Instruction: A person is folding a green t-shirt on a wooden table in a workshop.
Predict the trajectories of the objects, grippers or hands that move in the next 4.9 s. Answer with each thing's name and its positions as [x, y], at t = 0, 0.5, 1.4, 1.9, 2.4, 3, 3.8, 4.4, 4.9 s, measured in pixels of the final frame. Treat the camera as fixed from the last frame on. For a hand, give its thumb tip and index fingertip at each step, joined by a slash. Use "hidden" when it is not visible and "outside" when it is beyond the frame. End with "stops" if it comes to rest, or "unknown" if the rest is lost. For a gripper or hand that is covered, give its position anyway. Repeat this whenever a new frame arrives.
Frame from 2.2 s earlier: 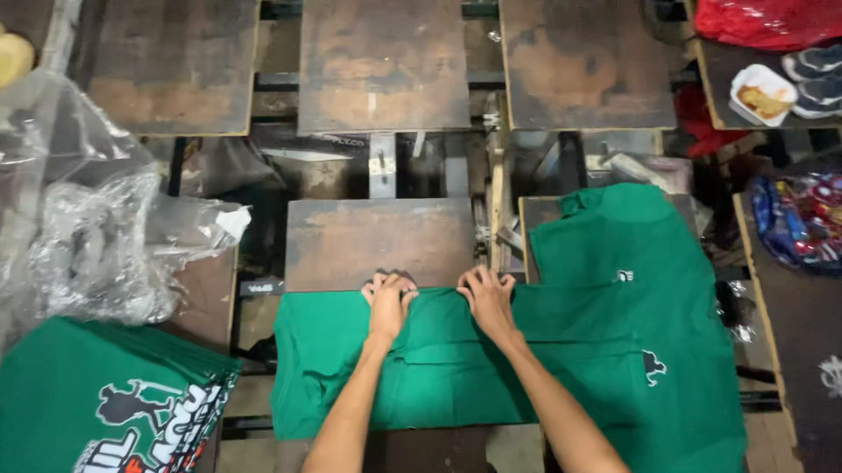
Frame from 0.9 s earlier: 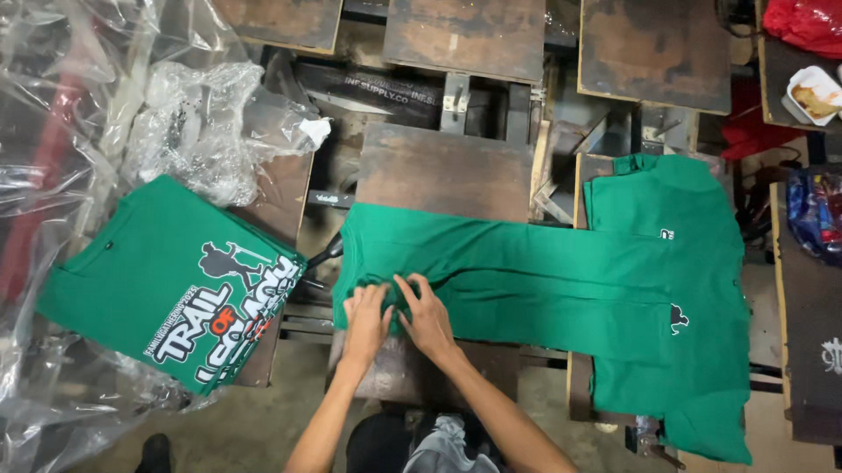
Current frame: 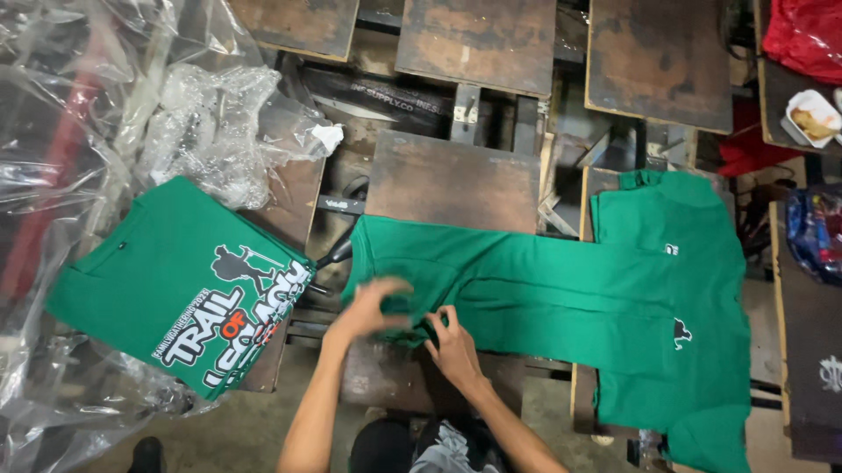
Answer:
left hand: [408, 323]/[409, 288] [374, 227]/[363, 212] [374, 211]/[371, 202] [395, 347]/[394, 327] [399, 346]/[396, 338] [386, 341]/[380, 339] [408, 367]/[400, 339] [389, 259]/[384, 253] [383, 284]/[367, 267]
right hand: [430, 343]/[426, 319] [433, 236]/[433, 222] [426, 214]/[429, 206] [442, 339]/[448, 318] [447, 343]/[447, 331] [458, 346]/[455, 336] [467, 343]/[462, 332] [458, 251]/[455, 244] [461, 270]/[468, 254]

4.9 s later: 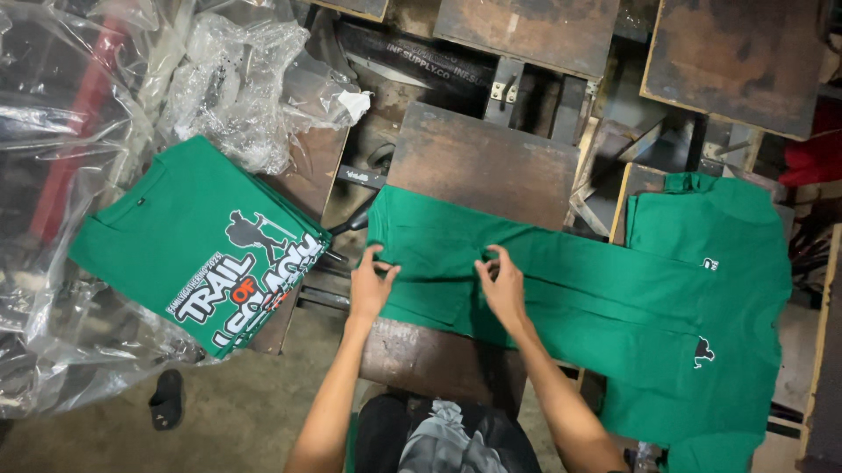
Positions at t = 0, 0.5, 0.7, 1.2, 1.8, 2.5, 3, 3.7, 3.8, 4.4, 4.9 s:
green printed t-shirt: [529, 288] [531, 286] [530, 287] [527, 286] [525, 288] [525, 288] [518, 286] [523, 279] [521, 285] [513, 282] [509, 285]
left hand: [396, 268]/[382, 248] [396, 283]/[380, 265] [397, 289]/[378, 273] [433, 287]/[426, 258] [386, 320]/[379, 287] [525, 346]/[536, 317] [676, 385]/[691, 374] [695, 391]/[698, 381] [698, 393]/[702, 381] [689, 379]/[698, 369] [681, 377]/[682, 370]
right hand: [478, 264]/[488, 248] [481, 279]/[488, 262] [478, 285]/[487, 267] [440, 291]/[448, 260] [442, 347]/[451, 316] [625, 382]/[631, 368] [710, 394]/[734, 389] [722, 365]/[713, 365] [747, 344]/[739, 343] [713, 276]/[722, 272] [740, 290]/[729, 290]

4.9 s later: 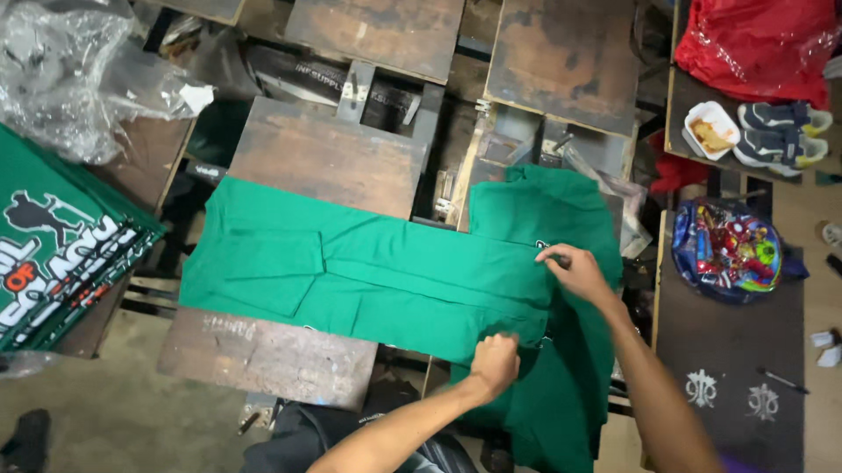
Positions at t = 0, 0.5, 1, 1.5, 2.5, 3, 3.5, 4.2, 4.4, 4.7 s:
green printed t-shirt: [368, 279] [363, 276] [352, 272] [307, 265] [290, 265] [292, 266] [307, 267] [307, 267] [314, 265] [321, 264]
left hand: [511, 355]/[512, 348] [517, 356]/[509, 349] [497, 345]/[498, 322] [401, 325]/[405, 306] [351, 291]/[353, 286] [343, 292]/[344, 291] [409, 357]/[409, 355] [398, 338]/[396, 353] [416, 343]/[409, 360] [423, 346]/[421, 368]
right hand: [546, 261]/[537, 262] [560, 278]/[534, 257] [531, 273]/[509, 275] [428, 261]/[426, 263] [367, 256]/[357, 256] [357, 263]/[353, 256] [425, 244]/[418, 227] [414, 244]/[418, 242] [421, 230]/[431, 233] [430, 230]/[434, 234]

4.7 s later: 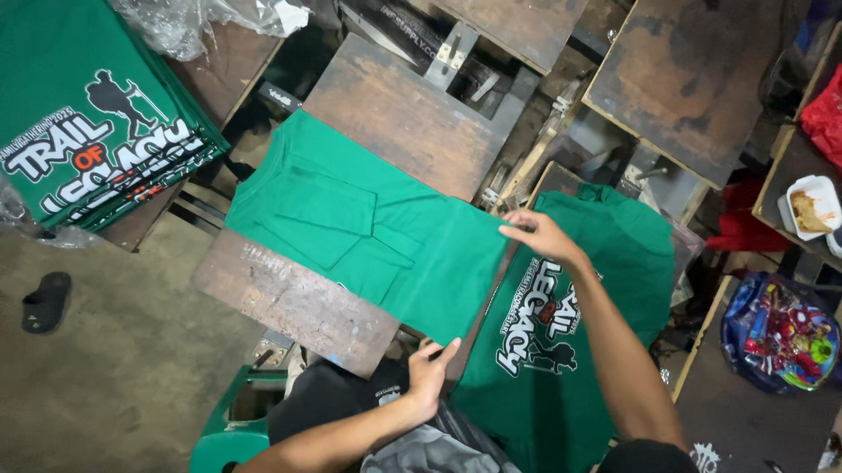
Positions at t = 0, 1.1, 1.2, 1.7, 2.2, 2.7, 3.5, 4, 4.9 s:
green printed t-shirt: [371, 226] [377, 231] [376, 230] [379, 237] [383, 234] [381, 230] [319, 212] [298, 198] [295, 192]
left hand: [457, 341]/[449, 361] [472, 357]/[469, 359] [472, 358]/[469, 360] [470, 367]/[457, 386] [481, 365]/[484, 350] [473, 367]/[488, 353] [363, 298]/[363, 290] [235, 221]/[244, 219] [264, 242]/[259, 245]
right hand: [501, 230]/[504, 235] [516, 251]/[522, 239] [516, 253]/[518, 239] [522, 253]/[529, 245] [528, 248]/[530, 242] [541, 266]/[525, 251] [438, 186]/[431, 177] [292, 118]/[294, 116] [290, 116]/[290, 94]

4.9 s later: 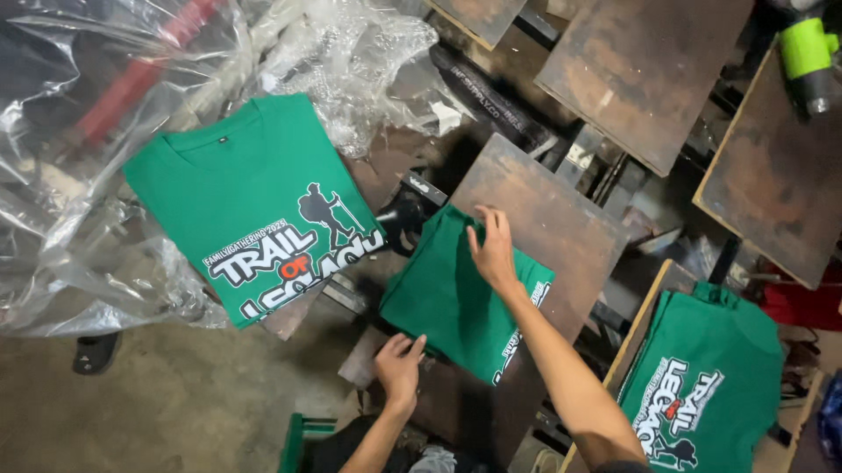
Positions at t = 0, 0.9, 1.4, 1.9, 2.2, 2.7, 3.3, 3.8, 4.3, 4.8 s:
green printed t-shirt: [463, 296] [468, 292] [472, 291] [474, 289] [476, 286] [474, 289] [472, 288] [476, 289] [485, 299] [514, 327]
left hand: [423, 338]/[406, 335] [437, 351]/[415, 340] [439, 349]/[419, 341] [432, 348]/[426, 343] [432, 345]/[416, 339] [432, 352]/[413, 345] [433, 348]/[420, 342] [411, 304]/[386, 295] [420, 303]/[405, 296] [472, 275]/[516, 246]
right hand: [471, 227]/[475, 208] [442, 358]/[445, 352] [451, 359]/[453, 354] [453, 358]/[455, 354] [452, 355]/[455, 352] [444, 359]/[449, 362] [440, 359]/[445, 356] [434, 284]/[436, 276] [402, 342]/[432, 304] [504, 371]/[502, 337]

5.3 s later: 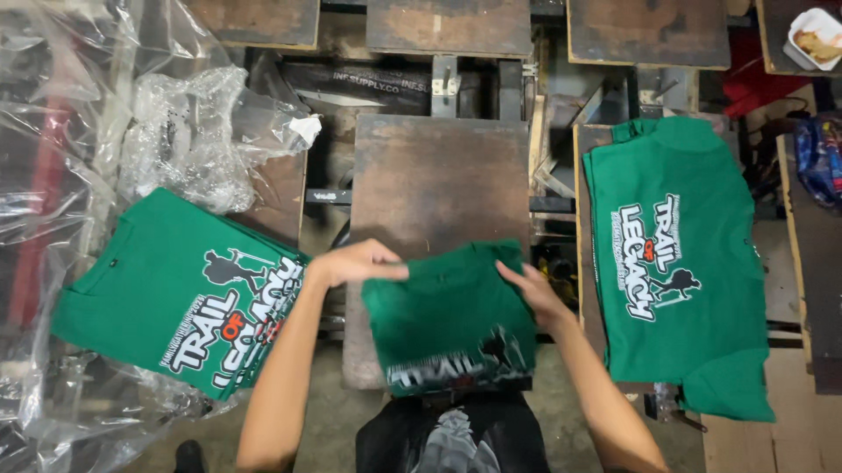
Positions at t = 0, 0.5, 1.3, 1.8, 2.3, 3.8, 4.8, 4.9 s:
green printed t-shirt: [450, 319] [449, 295] stops
left hand: [406, 268]/[409, 271] [396, 247]/[395, 232] [385, 244]/[377, 228] [389, 229]/[377, 217] [397, 350]/[390, 342] [401, 353]/[397, 352] [393, 293]/[387, 295] [395, 294]/[389, 295]
right hand: [514, 270]/[513, 271] [491, 230]/[495, 228] [495, 227]/[496, 218] [496, 219]/[502, 209] [514, 327]/[520, 323] [515, 338]/[517, 336] [505, 283]/[514, 288] [505, 280]/[516, 282]

